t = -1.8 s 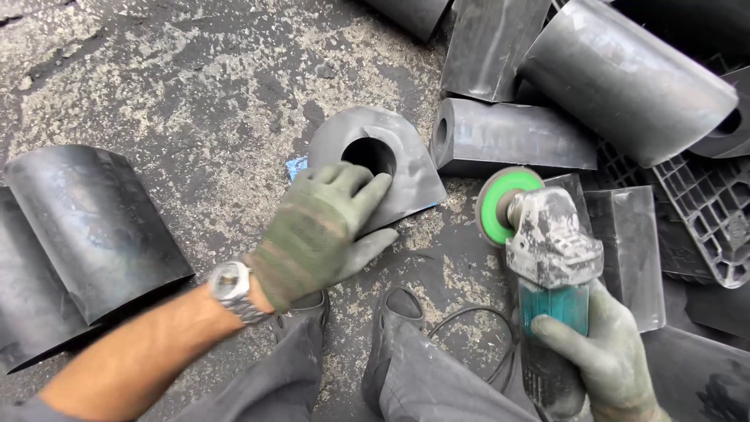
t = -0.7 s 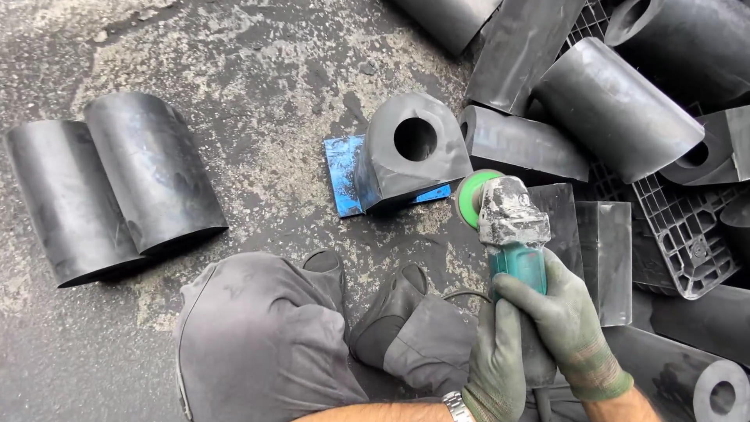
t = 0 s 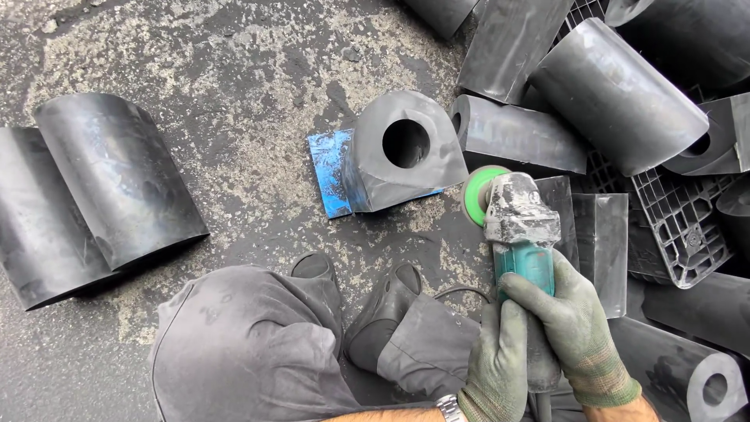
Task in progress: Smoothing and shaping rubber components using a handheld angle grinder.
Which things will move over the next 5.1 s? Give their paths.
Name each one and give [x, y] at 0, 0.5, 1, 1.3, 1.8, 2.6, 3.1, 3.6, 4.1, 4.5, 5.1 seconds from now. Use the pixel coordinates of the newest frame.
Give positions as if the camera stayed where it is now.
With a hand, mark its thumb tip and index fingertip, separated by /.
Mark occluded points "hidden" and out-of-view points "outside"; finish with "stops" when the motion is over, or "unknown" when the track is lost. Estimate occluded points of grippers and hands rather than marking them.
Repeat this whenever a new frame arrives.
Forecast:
teal angle grinder with green disc: [523, 256] [547, 255] [506, 256] [489, 256] [505, 257] [480, 256] [480, 261] [464, 260] [448, 251] [453, 250] [457, 246]
left hand: [510, 303]/[510, 302] [532, 299]/[525, 316] [498, 309]/[503, 301] [485, 309]/[492, 291] [493, 308]/[497, 300] [471, 307]/[482, 290] [474, 314]/[482, 298] [464, 310]/[478, 284] [449, 304]/[470, 277] [453, 303]/[467, 276] [457, 305]/[466, 283]
right hand: [509, 281]/[511, 261] [539, 272]/[528, 257] [497, 283]/[499, 255] [482, 283]/[487, 253] [493, 283]/[495, 262] [468, 284]/[477, 250] [465, 291]/[473, 258] [453, 288]/[461, 254] [440, 283]/[448, 243] [442, 282]/[450, 244] [445, 278]/[453, 240]

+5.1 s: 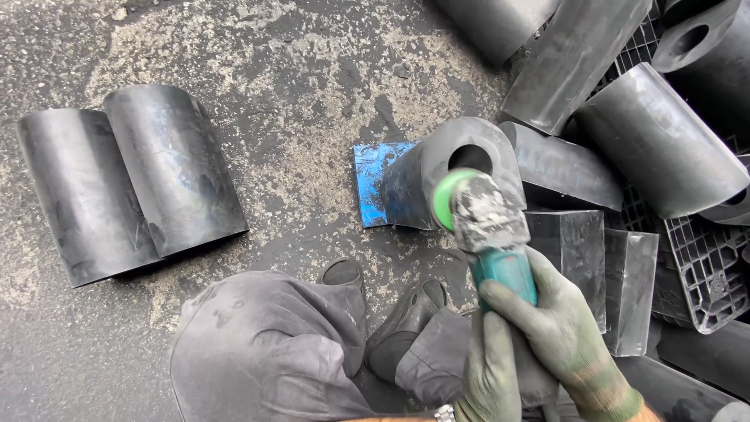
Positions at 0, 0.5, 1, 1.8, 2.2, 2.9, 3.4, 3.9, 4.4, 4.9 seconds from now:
teal angle grinder with green disc: [499, 260] [539, 277] [535, 279] [532, 275] [524, 272] [520, 276] [541, 286] [572, 281] [654, 289] [591, 272]
D-shaped black rubber block with a hole: [455, 168] [455, 168] [455, 168] [455, 168] [455, 168] [455, 168] [455, 168] [455, 168] [465, 182] [446, 183]
left hand: [493, 318]/[500, 299] [523, 324]/[523, 312] [521, 328]/[520, 314] [510, 326]/[518, 308] [504, 325]/[513, 303] [511, 328]/[517, 304] [529, 332]/[531, 311] [559, 324]/[558, 320] [489, 226]/[477, 179] [497, 213]/[472, 187]
right hand: [489, 289]/[496, 254] [526, 300]/[531, 275] [514, 301]/[523, 275] [511, 299]/[520, 273] [503, 298]/[513, 270] [510, 304]/[517, 269] [529, 308]/[537, 278] [563, 302]/[566, 281] [650, 300]/[623, 272] [576, 276]/[565, 272]

